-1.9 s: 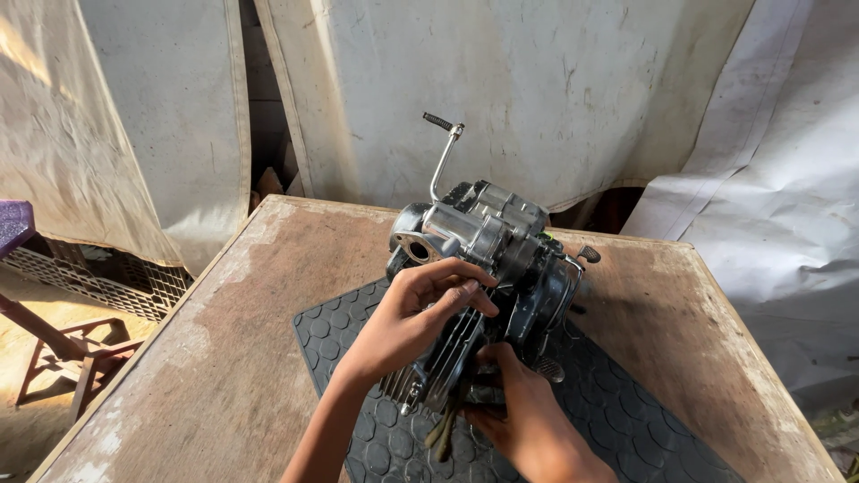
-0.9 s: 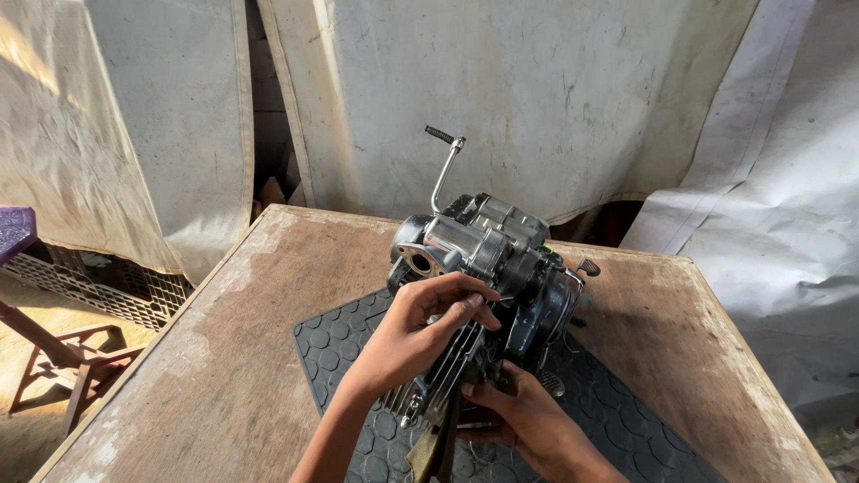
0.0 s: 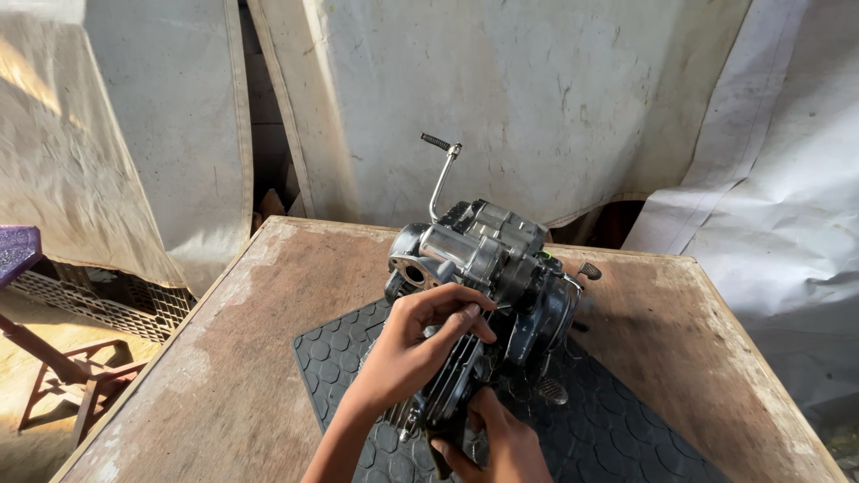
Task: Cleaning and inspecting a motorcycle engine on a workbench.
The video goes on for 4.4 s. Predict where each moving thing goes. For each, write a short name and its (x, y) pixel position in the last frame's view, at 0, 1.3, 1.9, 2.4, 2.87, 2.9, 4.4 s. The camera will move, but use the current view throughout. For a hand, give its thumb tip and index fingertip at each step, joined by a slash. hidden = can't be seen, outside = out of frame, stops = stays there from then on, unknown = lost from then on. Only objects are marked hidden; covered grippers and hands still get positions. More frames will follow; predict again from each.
olive green cleaning cloth: (448, 440) (457, 423) (476, 407) (465, 405) (467, 403) (467, 405) (472, 394)
right hand: (447, 450)/(465, 399) (444, 453)/(457, 420) (477, 383)/(481, 367) (433, 456)/(483, 367) (428, 462)/(474, 372) (434, 455)/(480, 366) (420, 464)/(463, 379)

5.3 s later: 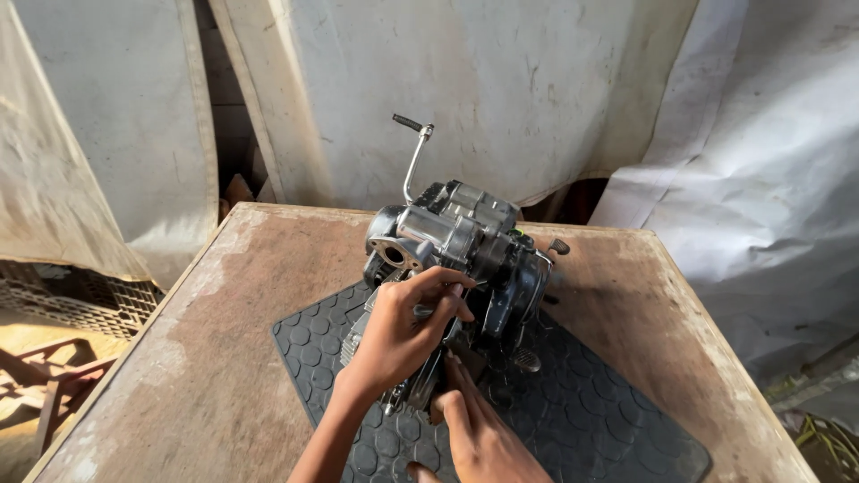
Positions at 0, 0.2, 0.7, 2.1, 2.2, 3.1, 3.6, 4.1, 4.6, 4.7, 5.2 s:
olive green cleaning cloth: (459, 372) (455, 368) (460, 361) (470, 361) (476, 369) (472, 356) (485, 382) (517, 351) (334, 268) (331, 267) (392, 278)
left hand: (455, 299)/(474, 286) (462, 300)/(478, 290) (464, 300)/(483, 290) (469, 305)/(485, 292) (469, 307)/(487, 292) (464, 319)/(483, 308) (482, 340)/(493, 308) (493, 352)/(502, 340) (310, 276)/(302, 259) (308, 282)/(306, 282) (386, 297)/(393, 259)
right hand: (412, 466)/(440, 422) (430, 427)/(452, 374) (426, 431)/(443, 370) (416, 468)/(445, 437) (411, 470)/(440, 442) (459, 408)/(462, 396) (499, 382)/(517, 385) (571, 343)/(592, 293) (557, 347)/(568, 318) (551, 348)/(561, 317) (519, 347)/(527, 309)

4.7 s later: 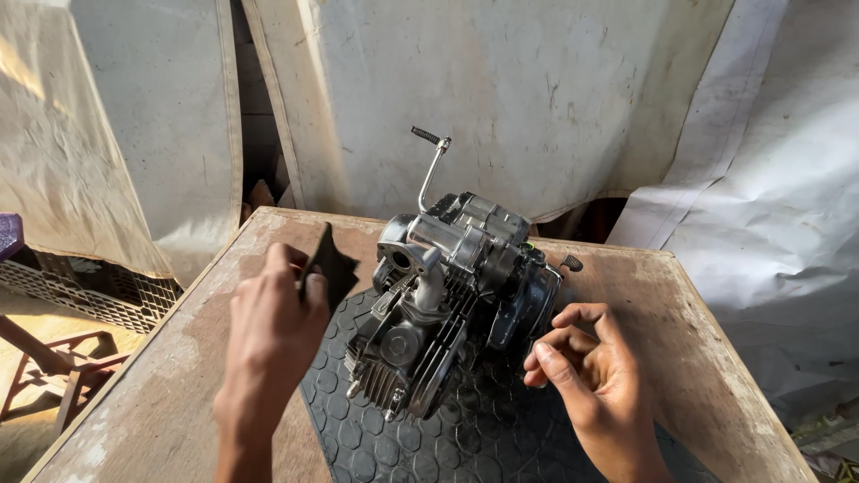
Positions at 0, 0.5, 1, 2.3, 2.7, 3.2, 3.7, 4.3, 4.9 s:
olive green cleaning cloth: (331, 268) (391, 282) (394, 285) hidden hidden (394, 303) (395, 300) (384, 347) (368, 348)
left hand: (309, 282)/(307, 282) (384, 301)/(393, 264) (384, 315)/(392, 261) (421, 287)/(417, 278) (416, 281)/(422, 293) (432, 311)/(418, 284) (423, 297)/(406, 290) (416, 317)/(390, 272) (382, 336)/(398, 274)
right hand: (544, 358)/(556, 327) (514, 356)/(522, 318) (506, 367)/(511, 310) (508, 367)/(511, 311) (507, 369)/(512, 313) (509, 368)/(513, 307) (503, 370)/(513, 306) stops

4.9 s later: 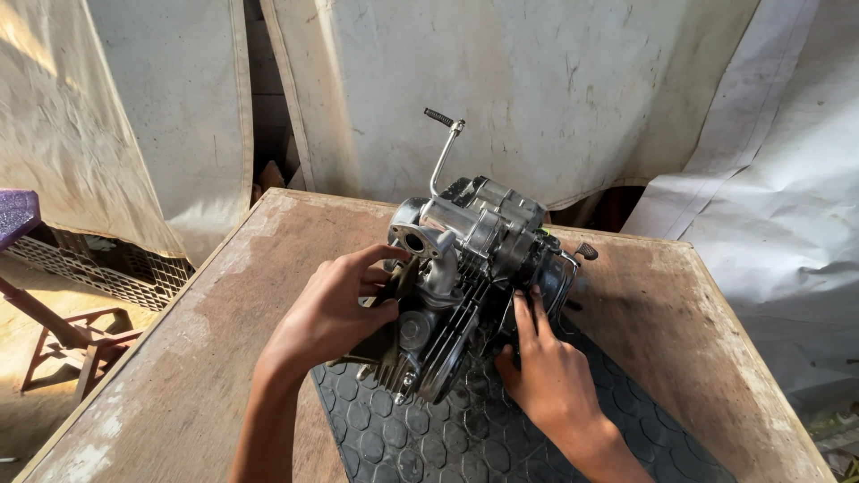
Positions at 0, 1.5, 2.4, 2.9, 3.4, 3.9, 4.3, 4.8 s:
olive green cleaning cloth: (380, 329) (372, 347) (374, 350) (375, 331) (390, 320) (389, 327) (380, 327) (375, 334)
left hand: (394, 317)/(411, 255) (391, 289)/(403, 249) (389, 291)/(403, 254) (402, 376)/(379, 270) (428, 354)/(396, 290) (426, 348)/(401, 300) (422, 347)/(397, 310) (421, 344)/(386, 318)
right hand: (512, 360)/(527, 293) (512, 358)/(528, 289) (517, 359)/(528, 291) (517, 369)/(525, 302) (514, 369)/(532, 321) (515, 366)/(530, 320) (509, 361)/(554, 318) (510, 362)/(564, 308)

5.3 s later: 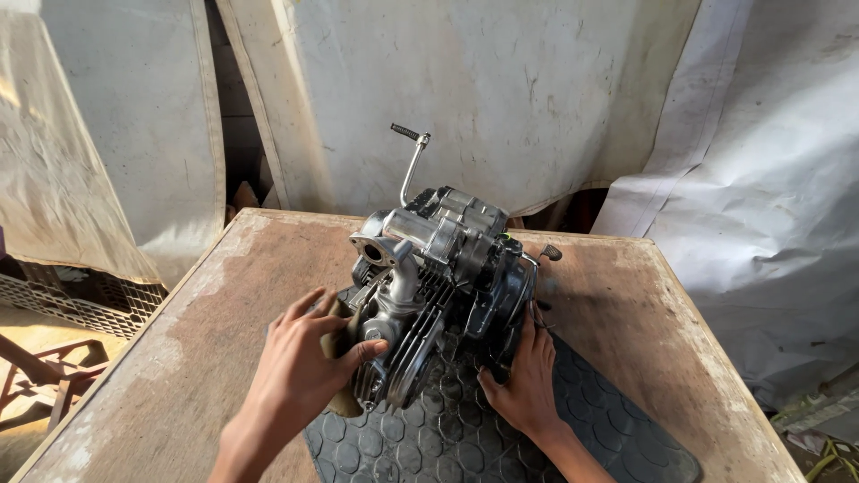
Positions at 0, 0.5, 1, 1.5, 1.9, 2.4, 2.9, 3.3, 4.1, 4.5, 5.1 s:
olive green cleaning cloth: (342, 365) (327, 374) (334, 367) (331, 365) (332, 363) (338, 365) (336, 366) (337, 368) (333, 363) stops
left hand: (388, 355)/(355, 346) (361, 341)/(347, 353) (357, 323)/(346, 291) (355, 326)/(356, 288) (353, 323)/(338, 276) (349, 325)/(363, 295) (351, 323)/(331, 265) (349, 328)/(331, 280) (354, 330)/(334, 252) (351, 335)/(331, 249) (358, 322)/(337, 262)

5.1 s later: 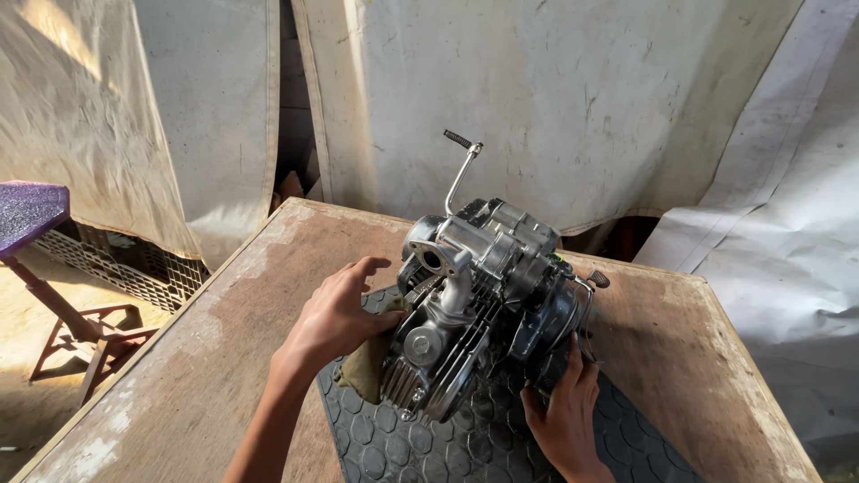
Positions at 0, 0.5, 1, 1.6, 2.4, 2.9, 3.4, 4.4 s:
left hand: (401, 325)/(385, 261) (394, 332)/(385, 268) (384, 323)/(397, 286) (399, 321)/(399, 277) (394, 326)/(399, 282) (395, 333)/(397, 281) (401, 327)/(400, 277) (409, 320)/(408, 295)

